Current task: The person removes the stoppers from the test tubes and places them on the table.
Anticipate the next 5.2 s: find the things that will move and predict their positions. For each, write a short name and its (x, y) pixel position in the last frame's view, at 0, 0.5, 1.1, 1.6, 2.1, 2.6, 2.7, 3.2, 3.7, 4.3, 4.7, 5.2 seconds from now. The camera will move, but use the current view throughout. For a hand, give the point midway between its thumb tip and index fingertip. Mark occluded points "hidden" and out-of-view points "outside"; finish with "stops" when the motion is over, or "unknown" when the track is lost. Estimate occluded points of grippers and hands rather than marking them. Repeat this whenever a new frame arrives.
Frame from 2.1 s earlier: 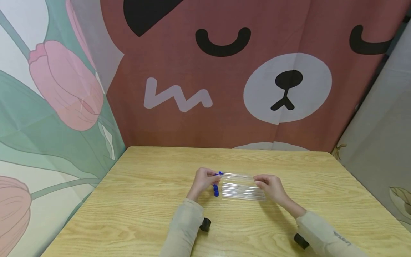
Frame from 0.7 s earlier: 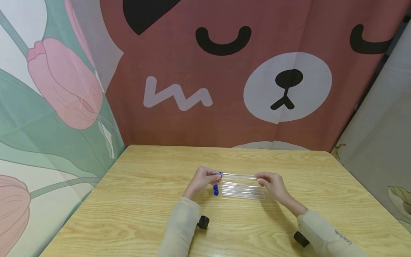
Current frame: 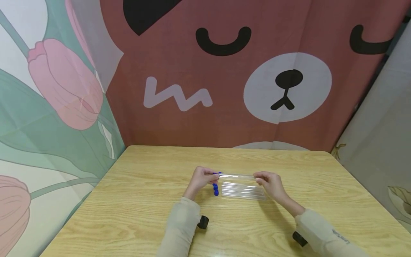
left hand: (220, 176) (222, 180) (219, 177) (218, 176) (218, 176) (217, 176) (217, 176) (217, 177) (216, 179) (215, 173) (216, 170) (216, 166)

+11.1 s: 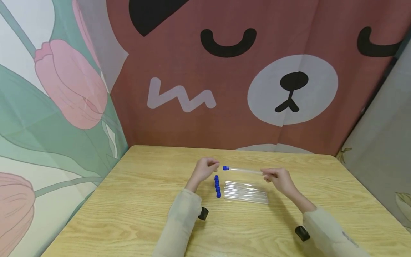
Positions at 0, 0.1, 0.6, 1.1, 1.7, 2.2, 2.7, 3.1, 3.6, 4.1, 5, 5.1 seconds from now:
clear test tube: (248, 171) (247, 171) (246, 173) (245, 172) (246, 174) (251, 174) (250, 173) (248, 175) (247, 176) (246, 179) stops
blue stopper: (226, 168) (225, 169) (223, 170) (222, 169) (222, 169) (220, 170) (218, 170) stops
left hand: (221, 164) (221, 164) (226, 166) (227, 170) (227, 172) (223, 172) (221, 170) stops
right hand: (265, 174) (265, 174) (264, 175) (264, 175) (264, 177) (270, 177) (267, 177) (266, 178) (264, 177) (262, 178) (260, 182) (260, 182)

